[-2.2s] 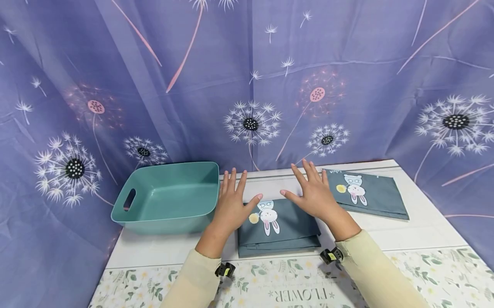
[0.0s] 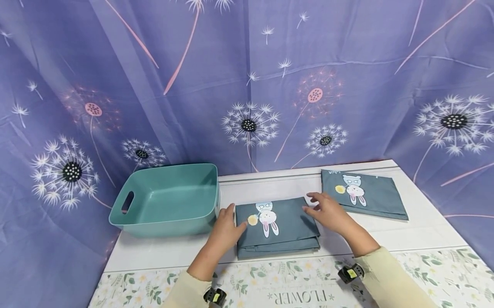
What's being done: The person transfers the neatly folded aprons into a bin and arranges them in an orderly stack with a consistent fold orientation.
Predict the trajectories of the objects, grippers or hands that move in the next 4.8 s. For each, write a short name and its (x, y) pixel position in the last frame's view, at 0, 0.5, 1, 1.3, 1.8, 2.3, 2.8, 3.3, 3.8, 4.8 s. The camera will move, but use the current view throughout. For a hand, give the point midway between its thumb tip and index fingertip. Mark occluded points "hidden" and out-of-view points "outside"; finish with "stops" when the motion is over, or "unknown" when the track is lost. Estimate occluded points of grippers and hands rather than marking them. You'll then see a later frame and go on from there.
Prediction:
left hand: (241, 213) (239, 219) (240, 222) (241, 224) (241, 226) (242, 222) (242, 219) stops
right hand: (308, 202) (308, 207) (309, 211) (310, 214) (310, 217) (311, 215) (311, 215) (312, 213) stops

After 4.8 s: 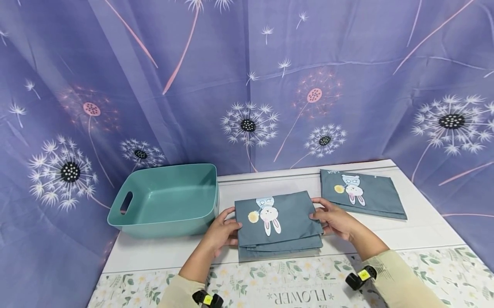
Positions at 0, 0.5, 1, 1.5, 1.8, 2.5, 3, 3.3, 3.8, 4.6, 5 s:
folded blue-gray apron with bunny print: (278, 224) (279, 224) (281, 222) (282, 219) (283, 217) (284, 212) (282, 207) (280, 205) (278, 203) (270, 199) (266, 199)
left hand: (241, 216) (242, 215) (242, 213) (244, 211) (245, 210) (245, 205) (243, 199) (241, 197) (237, 194) (229, 191) (224, 190)
right hand: (312, 208) (314, 208) (315, 205) (317, 201) (319, 199) (321, 193) (319, 187) (318, 186) (315, 184) (308, 181) (304, 181)

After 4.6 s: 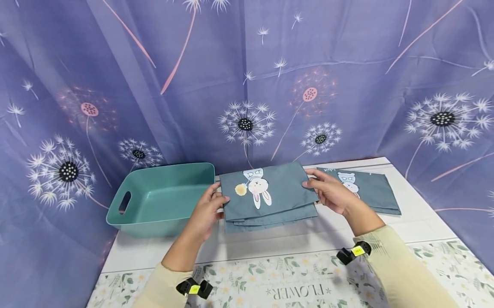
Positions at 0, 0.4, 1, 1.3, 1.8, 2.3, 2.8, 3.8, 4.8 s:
folded blue-gray apron with bunny print: (268, 197) (263, 197) (256, 195) (253, 194) (246, 194) (242, 193) (233, 194) (217, 193) (204, 194)
left hand: (227, 190) (223, 189) (217, 188) (213, 186) (206, 186) (202, 186) (194, 186) (177, 186) (165, 186)
right hand: (304, 178) (301, 179) (295, 178) (292, 178) (287, 178) (283, 177) (276, 176) (260, 176) (249, 177)

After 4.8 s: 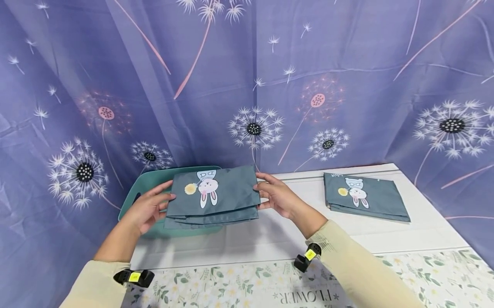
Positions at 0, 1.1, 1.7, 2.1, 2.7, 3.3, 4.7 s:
folded blue-gray apron with bunny print: (213, 196) (199, 192) (191, 189) (188, 188) (184, 189) (180, 192) (175, 193)
left hand: (176, 188) (162, 181) (156, 180) (154, 179) (151, 181) (147, 183) (144, 186)
right hand: (258, 180) (242, 176) (236, 174) (232, 173) (227, 174) (224, 176) (215, 178)

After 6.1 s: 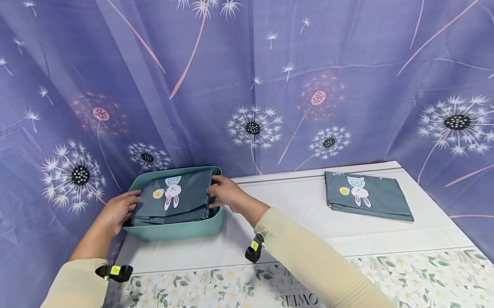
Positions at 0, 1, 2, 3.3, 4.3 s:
folded blue-gray apron with bunny print: (173, 198) (188, 205) stops
left hand: (142, 194) (140, 193) (137, 188) (140, 183) (152, 185)

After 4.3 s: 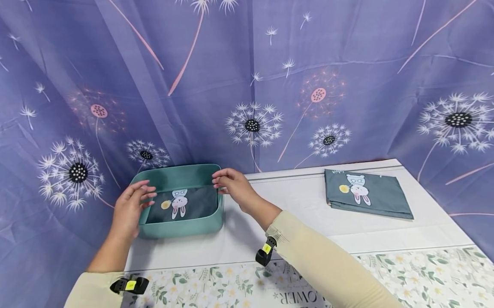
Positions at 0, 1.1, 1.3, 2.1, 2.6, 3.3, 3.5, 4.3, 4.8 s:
left hand: (151, 183) (161, 182) (164, 182) (173, 181) (181, 181) (191, 182) (196, 183) (209, 185) (217, 187)
right hand: (217, 178) (229, 175) (233, 173) (245, 172) (252, 173) (262, 175) (264, 176) (274, 178) (279, 178)

